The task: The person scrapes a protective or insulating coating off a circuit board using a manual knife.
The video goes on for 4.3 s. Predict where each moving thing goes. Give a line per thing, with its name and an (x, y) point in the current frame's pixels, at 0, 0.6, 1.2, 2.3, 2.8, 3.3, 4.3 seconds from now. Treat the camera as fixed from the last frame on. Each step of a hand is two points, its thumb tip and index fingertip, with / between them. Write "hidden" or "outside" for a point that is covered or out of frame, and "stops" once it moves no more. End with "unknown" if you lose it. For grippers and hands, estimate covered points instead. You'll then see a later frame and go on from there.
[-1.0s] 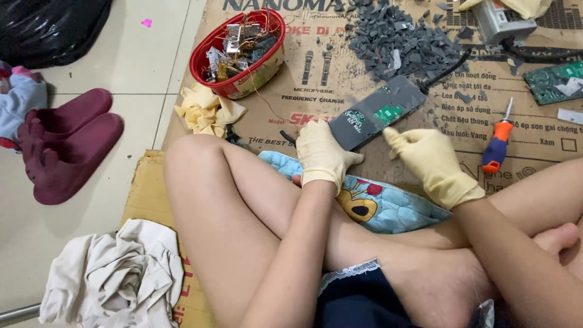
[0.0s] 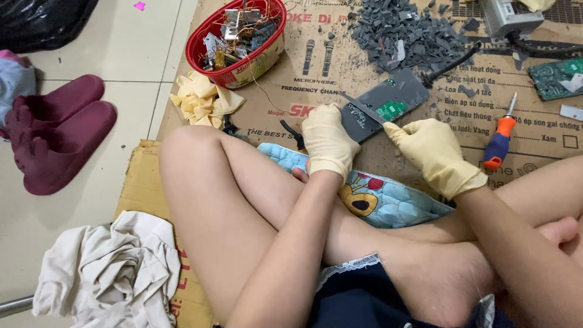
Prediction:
yellow-handled knife: (379, 119) (406, 101) (377, 123) (369, 116) (383, 116) (384, 114) (380, 108)
gray-coated circuit board: (381, 106) (390, 108) (393, 108) (390, 104) stops
left hand: (355, 145)/(340, 120) (381, 148)/(343, 128) (378, 149)/(350, 129) (387, 150)/(354, 133) stops
right hand: (391, 124)/(398, 149) (408, 117)/(408, 138) (384, 134)/(395, 142) (378, 123)/(395, 133) (391, 122)/(402, 145) (393, 123)/(405, 136) (391, 115)/(396, 95)

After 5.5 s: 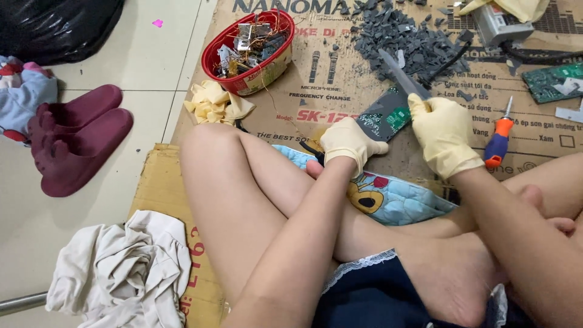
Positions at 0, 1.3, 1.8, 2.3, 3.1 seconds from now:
yellow-handled knife: (408, 87) (407, 102) (405, 100) (448, 78) (487, 124)
gray-coated circuit board: (390, 114) (393, 108) (394, 109) (398, 106) (432, 120)
left hand: (391, 153)/(355, 135) (391, 149)/(352, 131) (392, 150)/(354, 133) (404, 149)/(359, 134) (447, 172)/(386, 146)
right hand: (410, 103)/(419, 108) (414, 107)/(436, 135) (404, 105)/(399, 135) (447, 92)/(418, 110) (493, 142)/(507, 141)

